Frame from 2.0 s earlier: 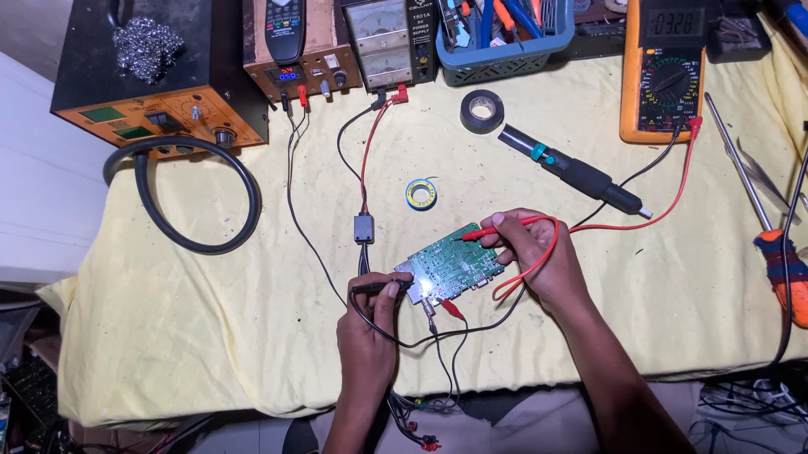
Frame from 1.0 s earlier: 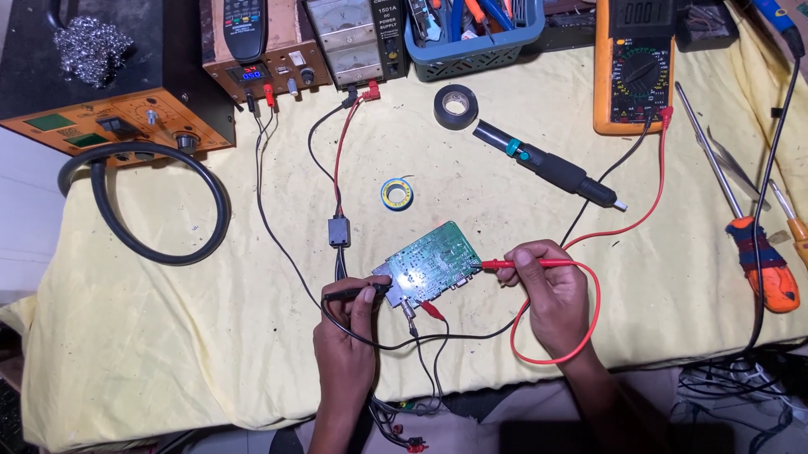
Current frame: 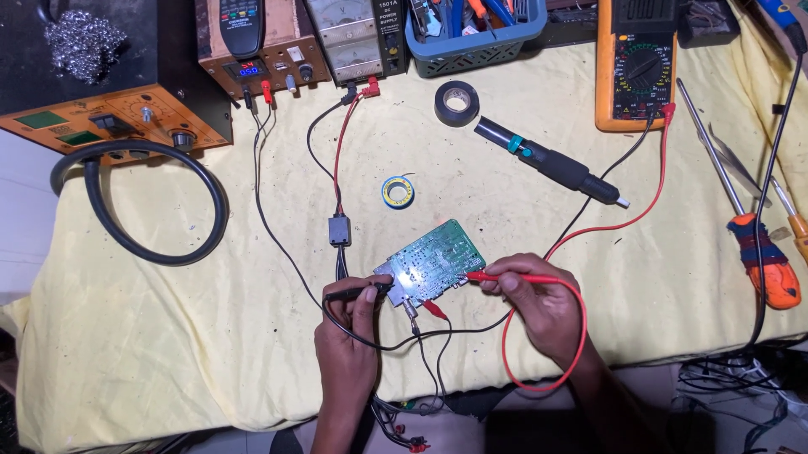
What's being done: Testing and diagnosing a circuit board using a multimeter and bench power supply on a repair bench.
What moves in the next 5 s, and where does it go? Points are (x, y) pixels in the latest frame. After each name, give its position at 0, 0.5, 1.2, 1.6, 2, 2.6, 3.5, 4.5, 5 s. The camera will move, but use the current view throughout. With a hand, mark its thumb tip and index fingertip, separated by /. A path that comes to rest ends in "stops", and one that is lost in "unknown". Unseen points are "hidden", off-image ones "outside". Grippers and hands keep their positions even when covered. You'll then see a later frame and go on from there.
red multimeter probe: (502, 277) (487, 280) (492, 281) (488, 284) (487, 284) (488, 284) (502, 259) (478, 280) (465, 281)
right hand: (505, 274)/(487, 273) (491, 281)/(468, 273) (495, 274)/(477, 281) (485, 278)/(469, 283) (484, 279)/(468, 284) (482, 279)/(468, 286) (520, 268)/(490, 245) (482, 286)/(470, 271) (462, 277)/(449, 278)

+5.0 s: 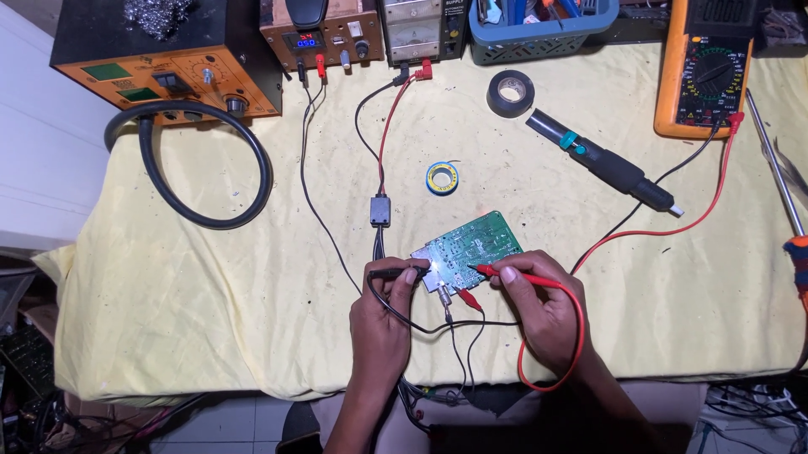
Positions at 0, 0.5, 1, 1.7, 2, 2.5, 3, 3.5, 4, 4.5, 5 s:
red multimeter probe: (509, 275) (509, 271) (511, 268) (509, 264) (509, 266) (510, 265) (511, 267) (518, 271) (524, 267) (528, 251) (559, 230)
right hand: (507, 270)/(492, 270) (506, 263)/(489, 269) (506, 261)/(489, 273) (504, 257)/(488, 268) (503, 257)/(488, 269) (505, 257)/(491, 265) (504, 258)/(491, 268) (520, 258)/(501, 275) (529, 256)/(508, 268) (534, 246)/(511, 242) (575, 239)/(550, 216)

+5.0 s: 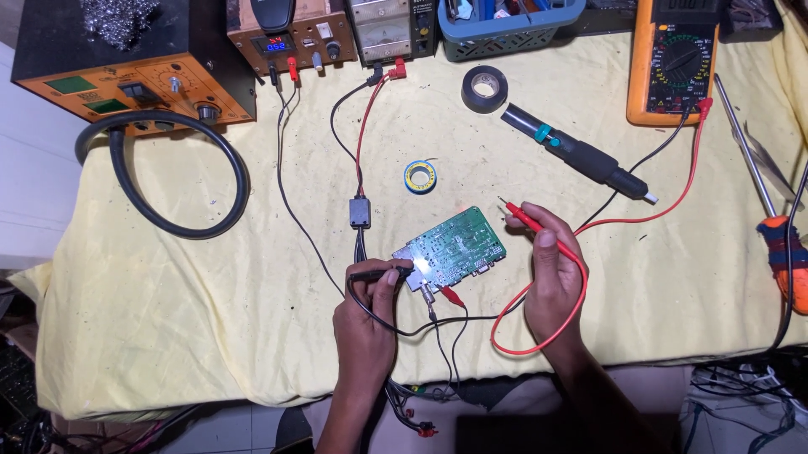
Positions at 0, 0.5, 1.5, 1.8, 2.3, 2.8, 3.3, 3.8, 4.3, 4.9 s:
red multimeter probe: (532, 223) (528, 240) (526, 241) (522, 240) (523, 238) (523, 238) (522, 238) (522, 238) (522, 238) (533, 243)
right hand: (547, 231)/(523, 209) (526, 230)/(513, 231) (524, 230)/(509, 234) (518, 229)/(505, 234) (515, 227)/(503, 239) (516, 226)/(504, 238) (515, 227)/(504, 238) (514, 226)/(503, 237) (515, 226)/(504, 236) (534, 229)/(521, 240)

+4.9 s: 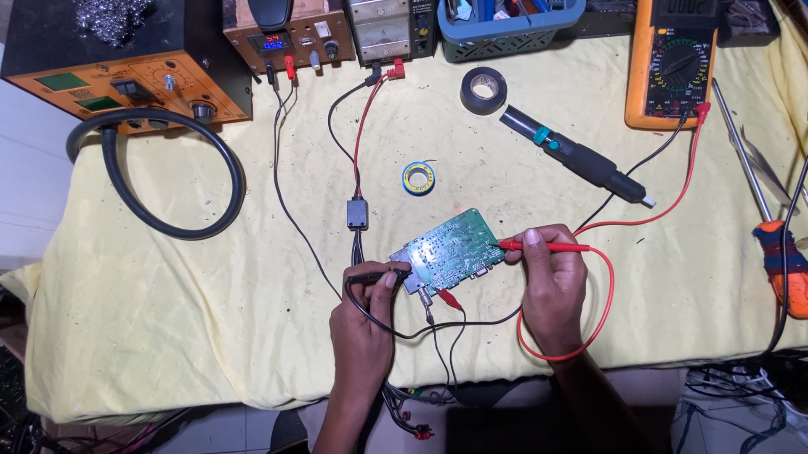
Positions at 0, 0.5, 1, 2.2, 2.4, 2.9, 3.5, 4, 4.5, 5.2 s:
red multimeter probe: (532, 246) (530, 244) (528, 243) (527, 244) (526, 245) (499, 262) (487, 268) stops
right hand: (532, 232)/(519, 243) (529, 230)/(517, 242) (524, 230)/(511, 243) (524, 230)/(512, 246) (523, 231)/(512, 243) (489, 257)/(483, 259) (476, 263)/(469, 266) stops

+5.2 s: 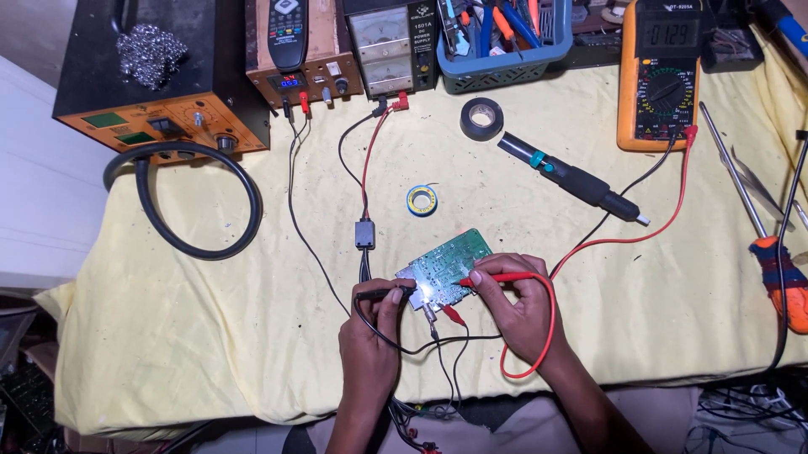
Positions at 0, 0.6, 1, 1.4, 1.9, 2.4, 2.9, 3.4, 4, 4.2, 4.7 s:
red multimeter probe: (489, 279) (489, 278) (490, 280) (491, 279) (492, 278) (489, 280) (489, 282) (496, 277) (493, 255) stops
right hand: (474, 275)/(466, 282) (474, 275)/(466, 281) (474, 274)/(468, 286) (475, 273)/(468, 283) (475, 272)/(470, 282) (473, 275)/(467, 279) (474, 277)/(466, 283) (488, 274)/(475, 270) (486, 251)/(475, 250) (483, 253)/(471, 251) (480, 254)/(468, 253)

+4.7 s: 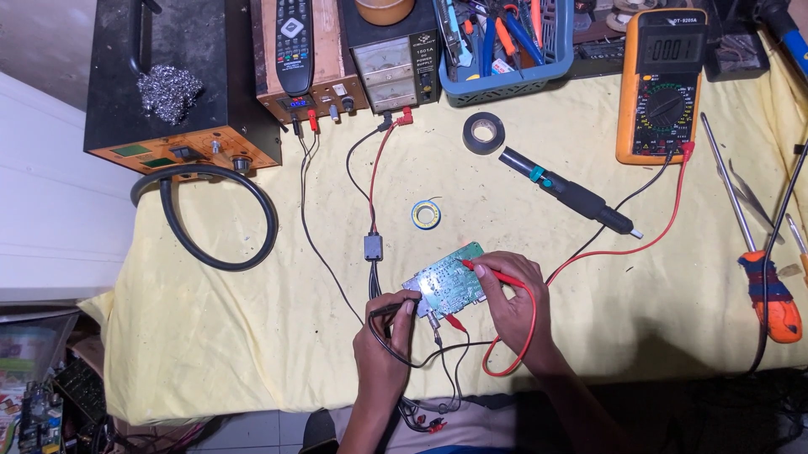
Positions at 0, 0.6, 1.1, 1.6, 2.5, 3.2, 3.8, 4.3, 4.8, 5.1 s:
right hand: (479, 269)/(469, 266) (496, 264)/(485, 256) stops

